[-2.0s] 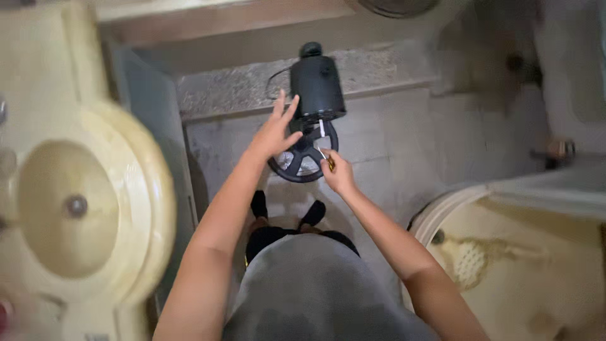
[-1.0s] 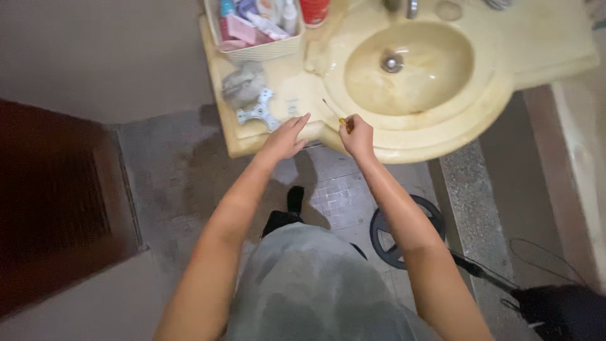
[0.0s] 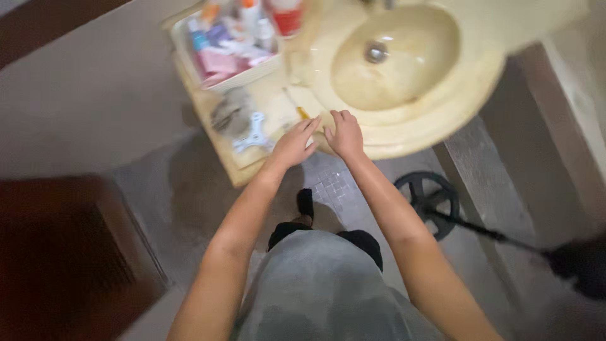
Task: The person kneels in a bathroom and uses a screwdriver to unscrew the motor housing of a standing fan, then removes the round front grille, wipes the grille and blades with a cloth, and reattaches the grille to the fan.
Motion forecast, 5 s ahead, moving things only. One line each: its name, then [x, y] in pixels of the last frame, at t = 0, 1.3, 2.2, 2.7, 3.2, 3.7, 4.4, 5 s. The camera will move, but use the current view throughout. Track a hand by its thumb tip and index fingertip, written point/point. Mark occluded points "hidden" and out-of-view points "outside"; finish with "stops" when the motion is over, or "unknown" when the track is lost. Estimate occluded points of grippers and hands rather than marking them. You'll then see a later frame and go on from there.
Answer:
left hand: [315, 145]/[318, 117] outside outside [592, 249]/[581, 240] [604, 259]/[599, 255] [583, 238]/[585, 237] [599, 211]/[587, 197] outside/[600, 231]
right hand: [325, 127]/[332, 109] outside outside outside outside outside outside outside

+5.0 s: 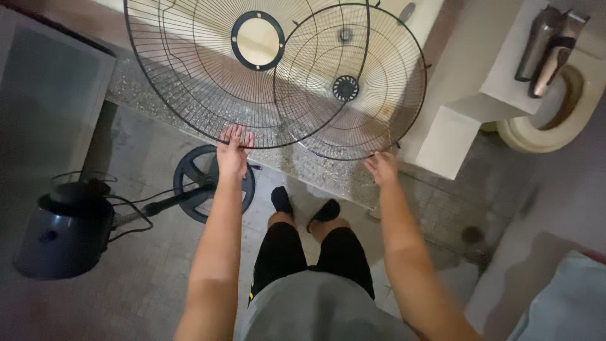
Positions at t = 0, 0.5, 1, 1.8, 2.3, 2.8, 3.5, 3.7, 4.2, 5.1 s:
wire fan grille with open center ring: [258, 41] [262, 70] [141, 175] outside outside outside outside outside outside outside
wire fan grille with patterned hub and clips: [346, 89] [338, 73] [338, 73] [338, 73] hidden hidden hidden hidden hidden hidden
left hand: [237, 131]/[230, 119] [213, 171]/[214, 158] [108, 320]/[101, 301] outside outside outside outside outside outside outside
right hand: [374, 145]/[377, 144] [380, 122]/[362, 121] [232, 203]/[224, 182] outside outside outside outside outside outside outside

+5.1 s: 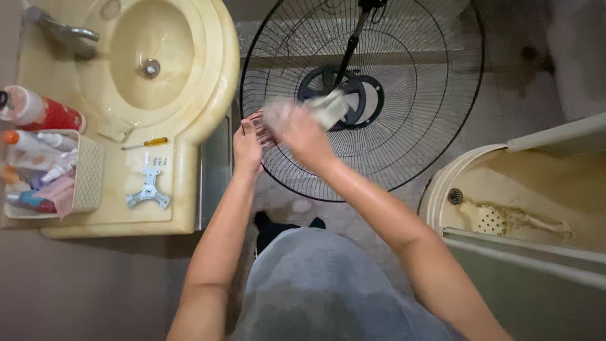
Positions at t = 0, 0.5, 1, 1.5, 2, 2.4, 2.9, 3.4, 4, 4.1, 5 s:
wire fan grille with open center ring: [357, 101] [354, 102] [351, 116] [345, 125] [358, 107] [351, 125] [347, 125] [359, 113] [335, 87] [336, 87] [363, 111]
light gray cloth: [311, 112] [380, 8] [266, 119] [387, 16] [265, 74] [379, 4] [298, 52] [269, 101] [343, 58] [360, 49] [380, 22]
left hand: [244, 117]/[265, 110] [239, 106]/[263, 101] [239, 107]/[260, 108] [241, 102]/[267, 100] [239, 98]/[265, 92] [272, 114]/[279, 97] [257, 95]/[268, 92] [253, 96]/[278, 101] [212, 82]/[246, 82] [212, 84]/[245, 83] [247, 87]/[277, 93]
right hand: [290, 137]/[275, 119] [366, 37]/[382, 5] [273, 144]/[256, 132] [379, 46]/[380, 11] [286, 100]/[284, 82] [350, 29]/[378, 6] [318, 90]/[308, 56] [277, 133]/[270, 106] [352, 93]/[353, 60] [358, 87]/[360, 50] [369, 58]/[379, 26]

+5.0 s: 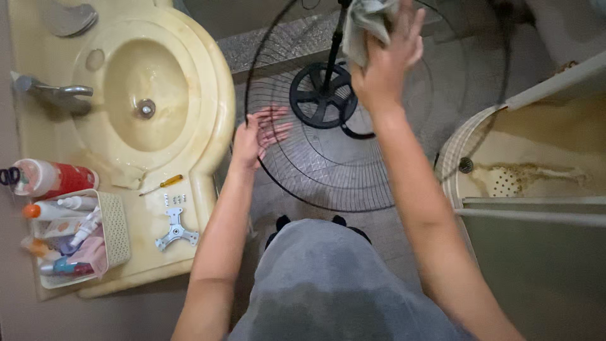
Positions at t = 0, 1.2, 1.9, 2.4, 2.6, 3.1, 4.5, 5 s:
wire fan grille with open center ring: [366, 110] [359, 65] [369, 87] [329, 63] [325, 75] [342, 70] [334, 63] [361, 91]
light gray cloth: [371, 24] [330, 90] [307, 76] [342, 153] [437, 109] [418, 119] [369, 63] [283, 136]
left hand: [248, 112]/[276, 110] [237, 107]/[264, 94] [258, 113]/[281, 108] [218, 104]/[245, 95] [219, 105]/[245, 99] [187, 99]/[220, 75] [216, 125]/[248, 102] [238, 114]/[270, 96]
right hand: [363, 58]/[368, 25] [318, 132]/[313, 101] [305, 107]/[306, 72] [347, 166]/[338, 165] [460, 109]/[455, 102] [446, 100]/[440, 100] [368, 88]/[370, 54] [290, 151]/[271, 129]

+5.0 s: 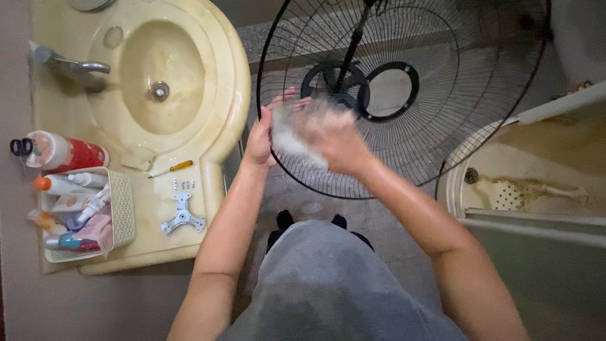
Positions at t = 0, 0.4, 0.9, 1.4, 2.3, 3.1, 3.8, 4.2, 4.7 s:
wire fan grille with open center ring: [388, 92] [400, 114] [398, 104] [397, 125] [408, 115] [358, 63] [375, 48] [347, 42] [368, 43]
light gray cloth: [303, 131] [378, 48] [307, 140] [421, 16] [346, 56] [439, 85] [305, 153] [398, 146] [478, 66]
left hand: [263, 104]/[294, 89] [278, 109]/[305, 97] [274, 104]/[301, 93] [296, 144]/[311, 94] [301, 105]/[324, 100] [241, 105]/[270, 87] [257, 98]/[282, 79] [230, 92]/[259, 75] [237, 101]/[268, 79]
right hand: [308, 146]/[292, 123] [414, 58]/[418, 18] [307, 161]/[291, 140] [426, 9]/outside [314, 90]/[338, 43] [409, 120]/[429, 83] [315, 179]/[296, 163] [395, 162]/[395, 157] [431, 93]/[463, 47]

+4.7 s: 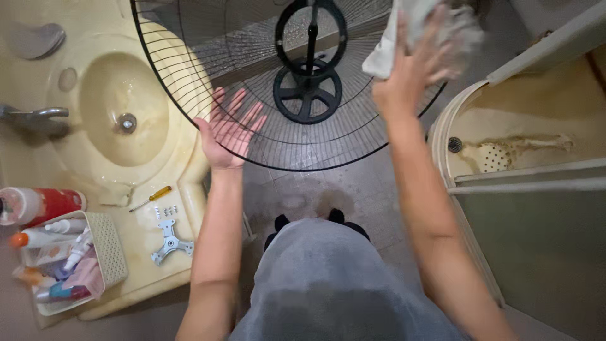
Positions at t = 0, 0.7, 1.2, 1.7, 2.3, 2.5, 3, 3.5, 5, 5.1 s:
wire fan grille with open center ring: [311, 37] [323, 34] [331, 54] [337, 61] [353, 62] [377, 73] [329, 66] [342, 52] [315, 12] [305, 17]
light gray cloth: [421, 40] [301, 148] [379, 54] [309, 125] [300, 133] [282, 102] [373, 91] [273, 131] [360, 109] [358, 117]
left hand: [193, 119]/[221, 91] [205, 113]/[233, 86] [215, 122]/[242, 97] [218, 120]/[246, 95] [237, 116]/[262, 93] [254, 119]/[274, 101] [216, 115]/[243, 93] [233, 109]/[256, 87] [265, 118]/[270, 96] [245, 112]/[254, 88]
right hand: [384, 74]/[403, 23] [316, 157]/[294, 145] [352, 93]/[362, 50] [312, 131]/[315, 115] [295, 141]/[298, 112] [281, 145]/[265, 116] [390, 107]/[385, 80] [283, 169]/[269, 143] [387, 106]/[367, 100] [389, 113]/[370, 104]

